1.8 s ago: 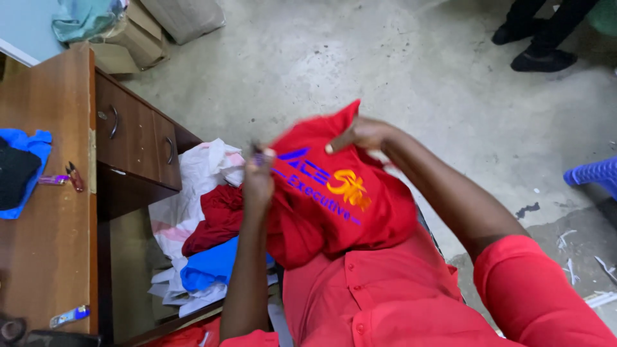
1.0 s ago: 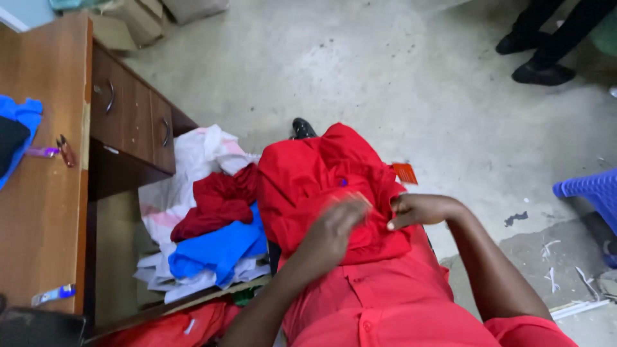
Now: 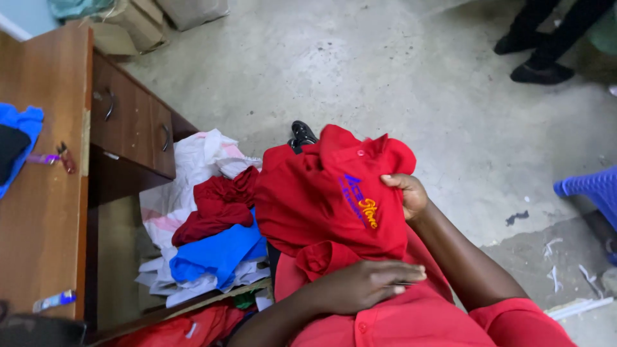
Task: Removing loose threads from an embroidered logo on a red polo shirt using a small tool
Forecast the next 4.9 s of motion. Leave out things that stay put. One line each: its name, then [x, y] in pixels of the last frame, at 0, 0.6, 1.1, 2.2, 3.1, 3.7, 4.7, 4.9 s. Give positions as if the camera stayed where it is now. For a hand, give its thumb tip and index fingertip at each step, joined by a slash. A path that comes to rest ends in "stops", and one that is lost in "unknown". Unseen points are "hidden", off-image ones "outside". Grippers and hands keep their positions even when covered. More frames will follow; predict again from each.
purple thread snips: [367, 260] [358, 255] [353, 263] [339, 237] [338, 236] [336, 236] stops
left hand: [404, 291]/[423, 277] [368, 260]/[365, 230] [365, 268]/[369, 238] [343, 241]/[339, 218] [342, 240]/[338, 215] [341, 239]/[337, 220] stops
right hand: [384, 179]/[361, 176] [380, 223]/[361, 218] [391, 214]/[368, 207] [389, 230]/[362, 221] [387, 234]/[363, 225] [384, 240]/[359, 228] [389, 246]/[366, 221] [387, 246]/[366, 220]

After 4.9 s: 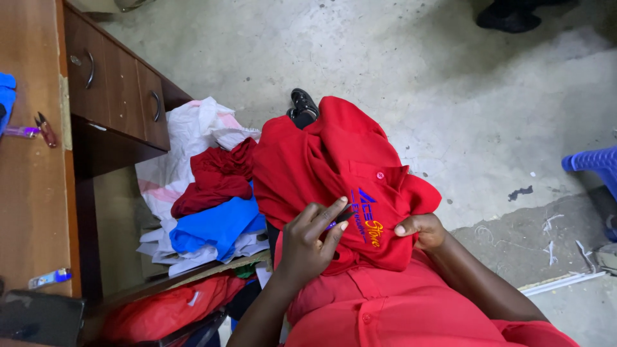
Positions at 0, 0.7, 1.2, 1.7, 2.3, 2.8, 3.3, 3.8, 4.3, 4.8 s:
purple thread snips: [339, 219] [338, 217] [340, 212] [338, 212] [343, 227] [344, 226] [349, 220] [338, 221] [344, 231] [371, 244]
left hand: [344, 223]/[346, 201] [342, 223]/[346, 203] [341, 217]/[344, 204] [340, 217]/[343, 201] [355, 228]/[342, 212] [358, 226]/[343, 214] [353, 225]/[346, 214] [349, 223]/[338, 214] [357, 236]/[337, 209] [377, 251]/[374, 227]
right hand: [397, 232]/[375, 204] [394, 235]/[372, 208] [392, 235]/[369, 206] [390, 233]/[371, 205] [388, 232]/[371, 207] [381, 238]/[365, 218] [366, 240]/[363, 224] [380, 238]/[362, 210] [397, 206]/[372, 202] [376, 206]/[361, 199]

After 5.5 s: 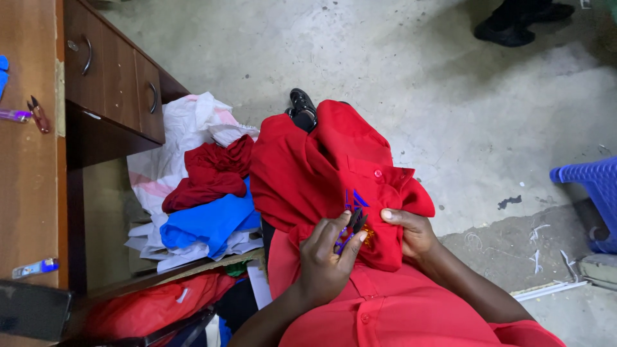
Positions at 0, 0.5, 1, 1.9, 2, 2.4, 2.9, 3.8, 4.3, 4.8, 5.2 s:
purple thread snips: [351, 229] [351, 228] [349, 227] [350, 225] [349, 225] [336, 221] [358, 266] [354, 240] stops
left hand: [361, 234]/[348, 216] [362, 234]/[349, 217] [362, 233]/[347, 219] [358, 228]/[347, 217] [356, 228]/[348, 217] [346, 223]/[339, 211] [373, 267]/[382, 268] [358, 244]/[360, 222] [360, 247]/[363, 226] stops
right hand: [385, 214]/[364, 208] [384, 219]/[369, 211] [382, 217]/[362, 211] [385, 220]/[369, 213] [384, 221]/[367, 211] [389, 201]/[369, 189] [390, 179]/[373, 179] [376, 219]/[362, 210] [379, 229]/[367, 213] stops

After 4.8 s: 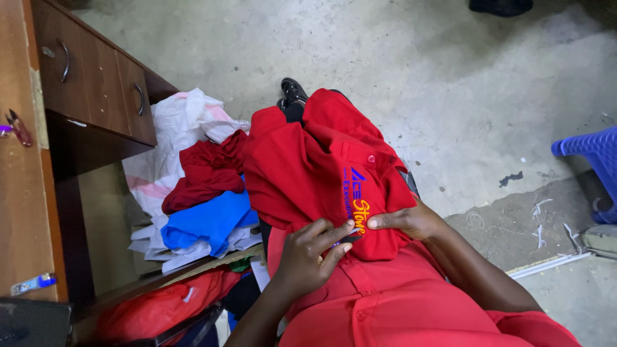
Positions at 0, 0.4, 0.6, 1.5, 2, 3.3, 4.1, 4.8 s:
purple thread snips: [345, 240] [345, 240] [346, 237] [348, 234] [350, 232] [350, 228] [350, 222] [347, 221]
left hand: [348, 244]/[352, 224] [349, 244]/[354, 223] [348, 242]/[352, 221] [348, 238]/[350, 224] [350, 235]/[352, 222] [347, 232]/[353, 215] [345, 224]/[347, 223] [344, 225]/[350, 218]
right hand: [368, 223]/[356, 205] [369, 223]/[355, 204] [368, 222]/[356, 201] [368, 222]/[354, 209] [368, 223]/[356, 207] [355, 220]/[348, 202] [354, 219]/[346, 201] [356, 216]/[346, 197]

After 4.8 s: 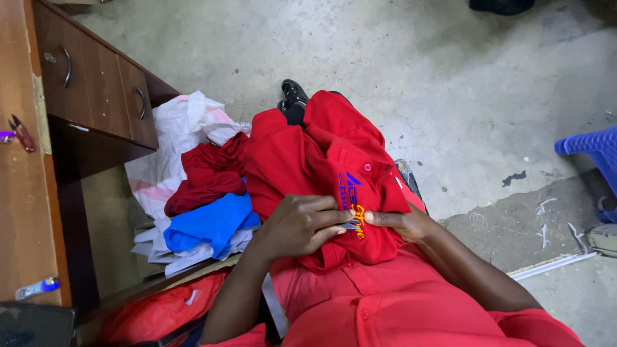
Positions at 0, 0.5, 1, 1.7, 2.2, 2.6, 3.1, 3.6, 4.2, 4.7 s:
purple thread snips: [347, 226] [348, 226] [349, 224] [351, 222] [338, 281] [317, 234] [332, 236] stops
left hand: [344, 229]/[350, 222] [347, 228]/[352, 221] [343, 228]/[349, 222] [346, 228]/[350, 222] [351, 296]/[378, 296] [334, 225]/[331, 198] [339, 242]/[339, 219] stops
right hand: [356, 220]/[346, 201] [353, 221]/[345, 202] [355, 221]/[347, 201] [353, 219]/[348, 200] [367, 201]/[354, 199] [369, 211]/[351, 201] [370, 221]/[354, 211] stops

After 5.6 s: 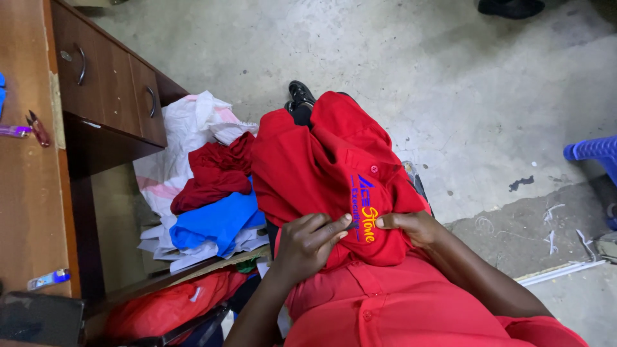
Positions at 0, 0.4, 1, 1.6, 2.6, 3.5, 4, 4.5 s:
red embroidered polo shirt: [335, 175] [334, 175] [334, 176] [334, 177] [364, 207] [406, 226] [447, 239] hidden
purple thread snips: [347, 228] [341, 241] [346, 239] [345, 235] [254, 156] [281, 200] [300, 231] [332, 247]
red embroidered polo shirt: [214, 173] [214, 173] [214, 173] [214, 173] [214, 173] [236, 146] [306, 193] [355, 280]
left hand: [344, 232]/[348, 223] [347, 243]/[346, 221] [349, 244]/[348, 220] [344, 239]/[342, 221] [268, 155]/[277, 154] [257, 158]/[255, 154] [326, 239]/[335, 226] [354, 240]/[360, 231]
right hand: [373, 234]/[366, 206] [380, 219]/[365, 210] [380, 218]/[365, 209] [378, 217]/[363, 206] [406, 191]/[427, 163] [389, 269]/[400, 242] [361, 249]/[372, 231] [387, 244]/[366, 216]

